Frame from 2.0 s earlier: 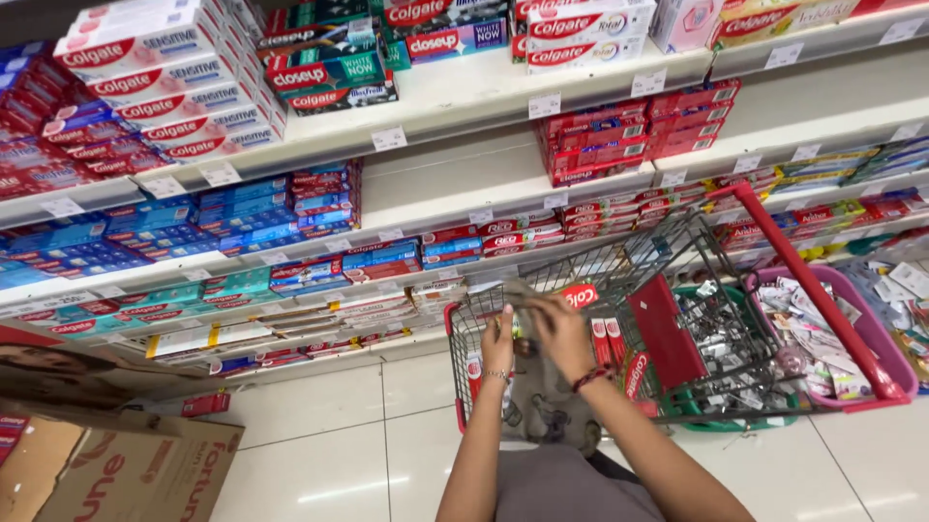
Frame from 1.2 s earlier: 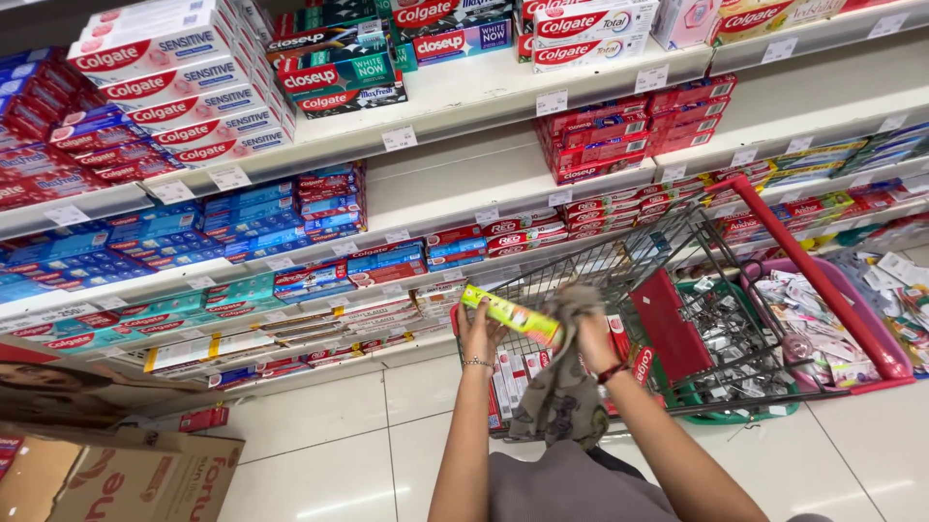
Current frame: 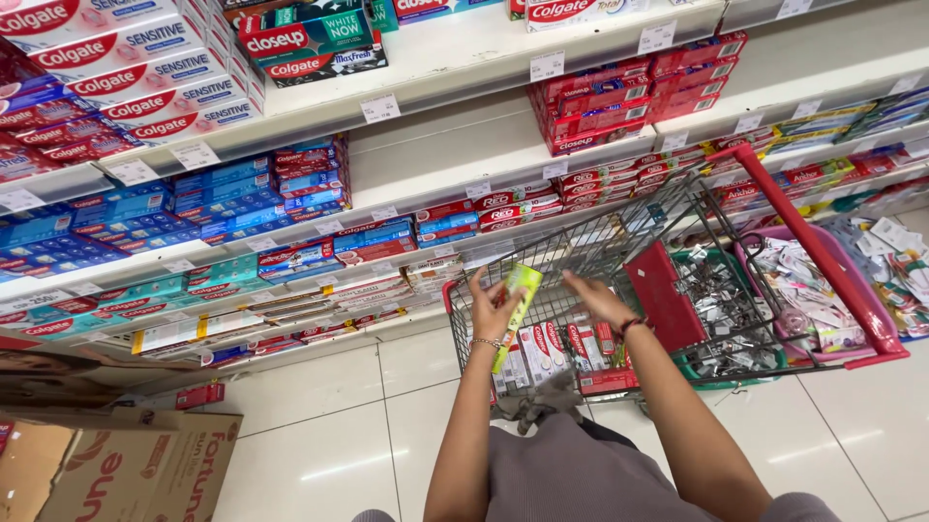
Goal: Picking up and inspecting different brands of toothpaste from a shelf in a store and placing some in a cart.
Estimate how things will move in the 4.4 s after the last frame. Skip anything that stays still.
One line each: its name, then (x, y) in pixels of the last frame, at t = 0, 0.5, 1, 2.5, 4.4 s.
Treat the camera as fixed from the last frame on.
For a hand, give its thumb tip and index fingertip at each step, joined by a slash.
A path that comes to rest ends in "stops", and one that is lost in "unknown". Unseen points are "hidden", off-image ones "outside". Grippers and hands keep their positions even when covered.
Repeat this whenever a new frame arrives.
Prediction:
red and green Colgate Herbal box: (515, 307) (488, 240) (439, 178) (412, 135) hidden
left hand: (524, 291)/(486, 267) (466, 253)/(425, 223) (399, 191)/(383, 186) (385, 158)/(360, 143) outside
right hand: (569, 275)/(567, 282) (536, 222)/(533, 211) (481, 162)/(479, 141) (456, 142)/(447, 116) outside

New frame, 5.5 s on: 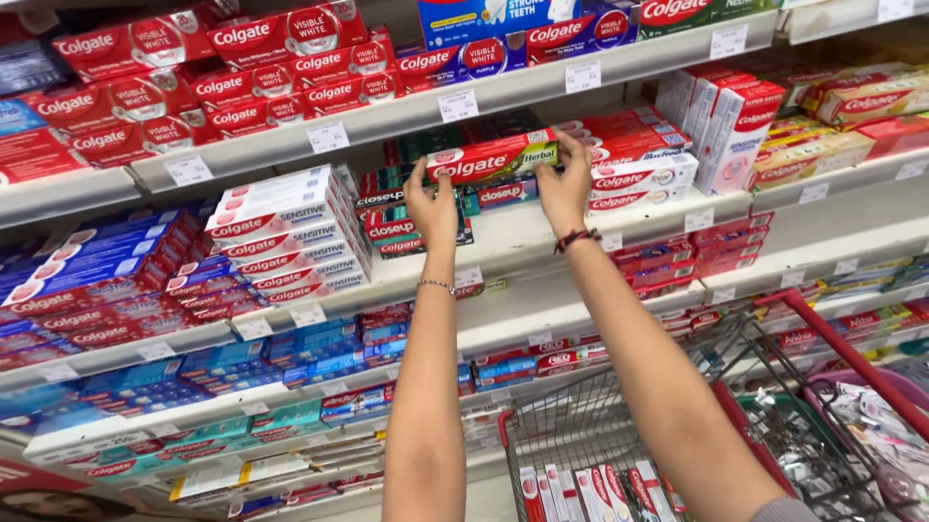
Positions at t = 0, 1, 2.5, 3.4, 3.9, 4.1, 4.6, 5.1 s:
grey patterned cleaning cloth: hidden outside outside outside outside outside outside (700, 505)
red and green Colgate Herbal box: (492, 158) (485, 356) (462, 308) stops
red and green Colgate Herbal box: (715, 510) (715, 510) (715, 510) (715, 510) (715, 510) (715, 510) (709, 517) (665, 500)
left hand: (444, 171)/(425, 155) (444, 372)/(431, 365) (509, 405)/(509, 372) outside (677, 492)/(673, 490) (710, 487)/(692, 463) (708, 511)/(699, 491) (650, 492)/(645, 493)
right hand: (539, 163)/(559, 133) (529, 358)/(535, 336) (554, 388)/(549, 364) outside (732, 513)/(746, 514) (744, 513)/(753, 511) outside/(748, 511) (692, 475)/(690, 452)

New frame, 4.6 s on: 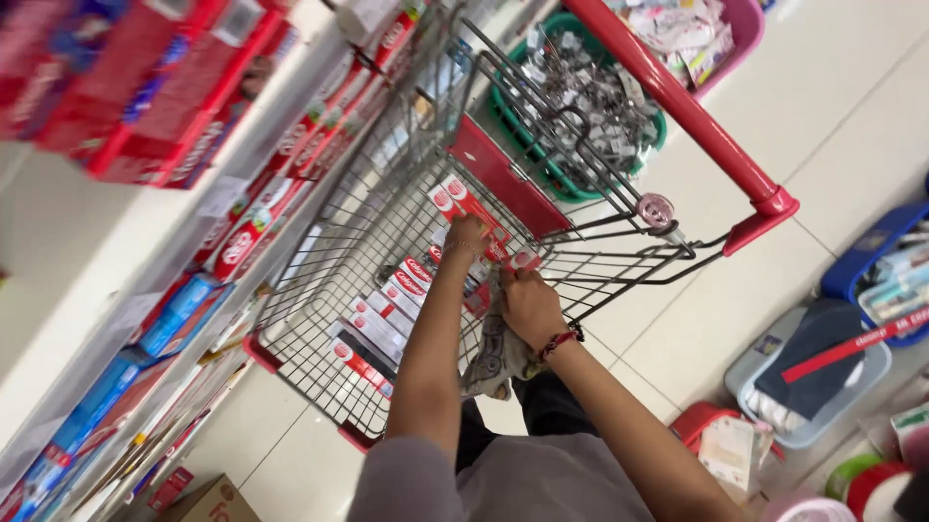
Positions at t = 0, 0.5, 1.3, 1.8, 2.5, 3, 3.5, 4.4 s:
grey patterned cleaning cloth: (496, 355) (450, 347) (450, 385) (465, 371) (449, 396) (495, 362) (440, 438) (440, 438)
red and green Colgate Herbal box: (493, 246) (436, 311) (391, 328) (396, 321) (427, 384) (389, 394) (131, 453) outside
left hand: (492, 239)/(478, 222) (418, 317)/(419, 308) (352, 361)/(362, 347) (345, 350)/(345, 338) (384, 348)/(409, 340) (340, 413)/(325, 404) (121, 500)/(103, 502) outside
right hand: (506, 295)/(507, 275) (430, 320)/(417, 298) (410, 309)/(412, 291) (456, 283)/(439, 275) (385, 344)/(378, 319) (445, 332)/(437, 312) (191, 440)/(159, 414) outside

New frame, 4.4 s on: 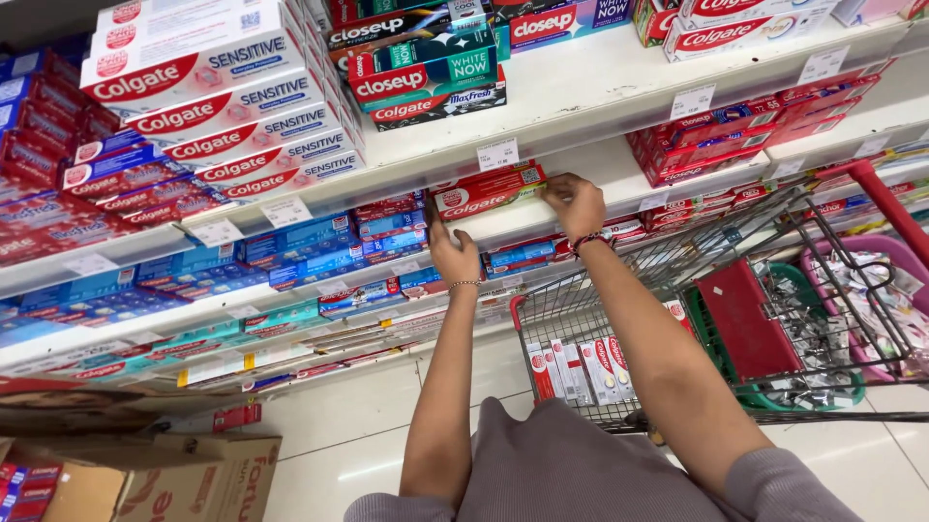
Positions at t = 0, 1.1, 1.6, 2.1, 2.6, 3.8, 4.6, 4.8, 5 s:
grey patterned cleaning cloth: (718, 418) (718, 418) (684, 411) (730, 403) (713, 427) (675, 394) (682, 391) (688, 378) (695, 369)
red and green Colgate Herbal box: (491, 193) (505, 178) stops
red and green Colgate Herbal box: hidden (705, 377) (705, 377) (705, 377) (686, 384) (636, 367) (673, 375) (661, 375) (657, 371)
left hand: (457, 232)/(436, 212) (597, 325)/(609, 302) (635, 365)/(642, 351) (656, 395)/(650, 377) (657, 413)/(658, 390) (605, 365)/(595, 354) (618, 374)/(619, 365) (606, 367)/(618, 370) (600, 365)/(614, 370)
right hand: (539, 191)/(548, 183) (629, 358)/(655, 325) (688, 387)/(692, 387) (741, 390)/(748, 392) (728, 402)/(734, 403) (671, 379)/(671, 343) (740, 332)/(745, 331) (722, 363)/(744, 334) (702, 377)/(728, 346)

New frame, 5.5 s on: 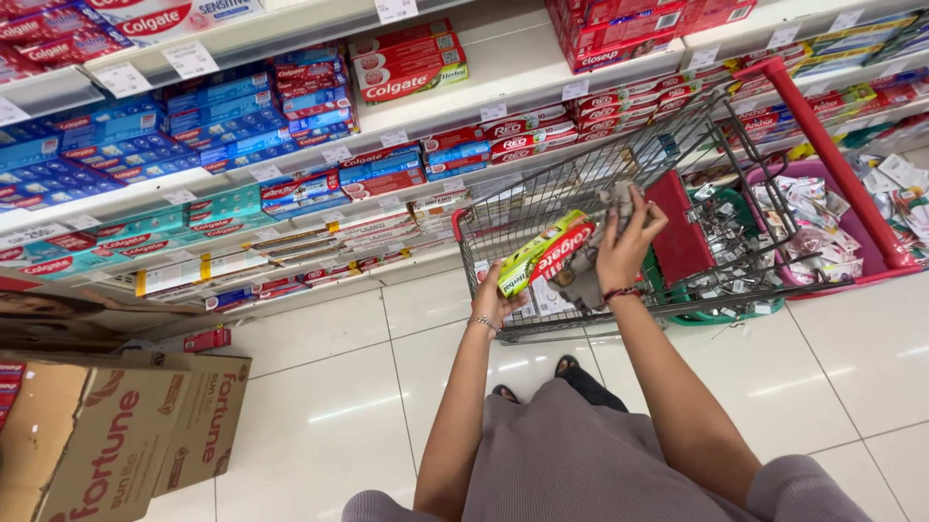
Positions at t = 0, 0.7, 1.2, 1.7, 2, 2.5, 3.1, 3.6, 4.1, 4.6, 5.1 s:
grey patterned cleaning cloth: (595, 254) (575, 279) (595, 315) (567, 328) (567, 328) (567, 328) (567, 328) (567, 328) (567, 328) (567, 328) (545, 330)
red and green Colgate Herbal box: (546, 252) (525, 247) (518, 243) (534, 244) (543, 202) (474, 188) (419, 91) (406, 80) (403, 77) stops
left hand: (496, 259)/(516, 271) (486, 257)/(503, 261) (484, 260)/(503, 268) (505, 258)/(523, 264) (518, 242)/(531, 241) (458, 196)/(428, 168) (400, 104)/(352, 104) (375, 109)/(351, 89) (388, 112)/(346, 90) (436, 157)/(414, 127) (523, 252)/(525, 231)
right hand: (609, 213)/(628, 190) (587, 251)/(587, 237) (584, 257)/(588, 245) (571, 250)/(563, 257) (546, 226)/(547, 211) (498, 204)/(491, 172) (436, 90)/(459, 56) (434, 84)/(452, 53) (429, 82)/(448, 50) (464, 142)/(465, 117) (553, 306)/(571, 301)

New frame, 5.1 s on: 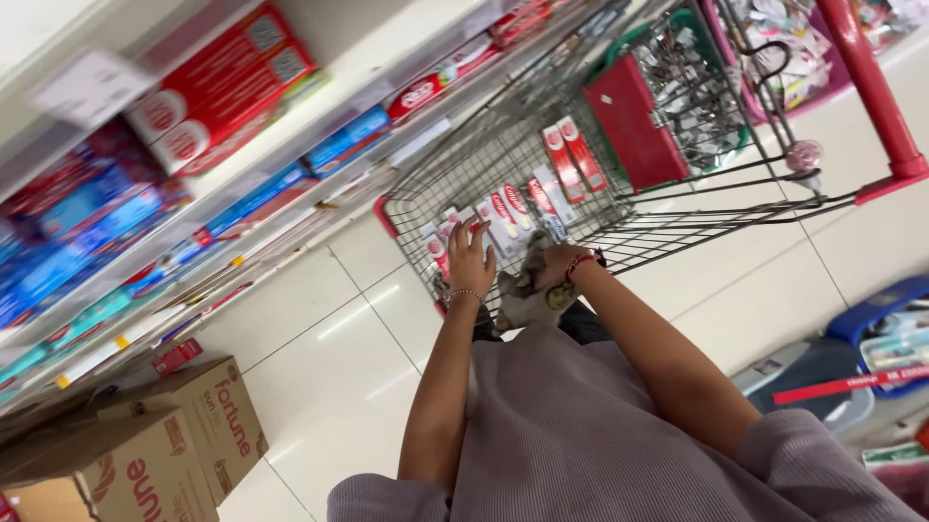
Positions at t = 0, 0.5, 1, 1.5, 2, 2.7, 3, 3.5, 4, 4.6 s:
grey patterned cleaning cloth: (534, 290) (542, 309) (567, 312) (548, 306) (556, 261) (519, 258) (533, 270) (558, 235) (495, 333) (514, 290)
red and green Colgate Herbal box: (563, 162) (563, 162) (558, 162) (564, 187) (538, 196) (516, 232) (503, 231) (496, 263) (419, 308) (493, 338)
left hand: (490, 248)/(486, 223) (546, 183)/(536, 165) (564, 140)/(542, 118) (558, 180)/(542, 161) (517, 196)/(515, 201) (471, 268)/(498, 274) (456, 270)/(480, 270) (436, 304)/(462, 289) (365, 313)/(368, 278) (448, 318)/(486, 276)
right hand: (539, 292)/(556, 270) (567, 282)/(566, 271) (557, 258)/(564, 257) (570, 263)/(553, 254) (576, 253)/(579, 233) (499, 313)/(488, 282) (490, 326)/(490, 287) (575, 250)/(582, 208) (489, 413)/(488, 387) (477, 350)/(474, 312)

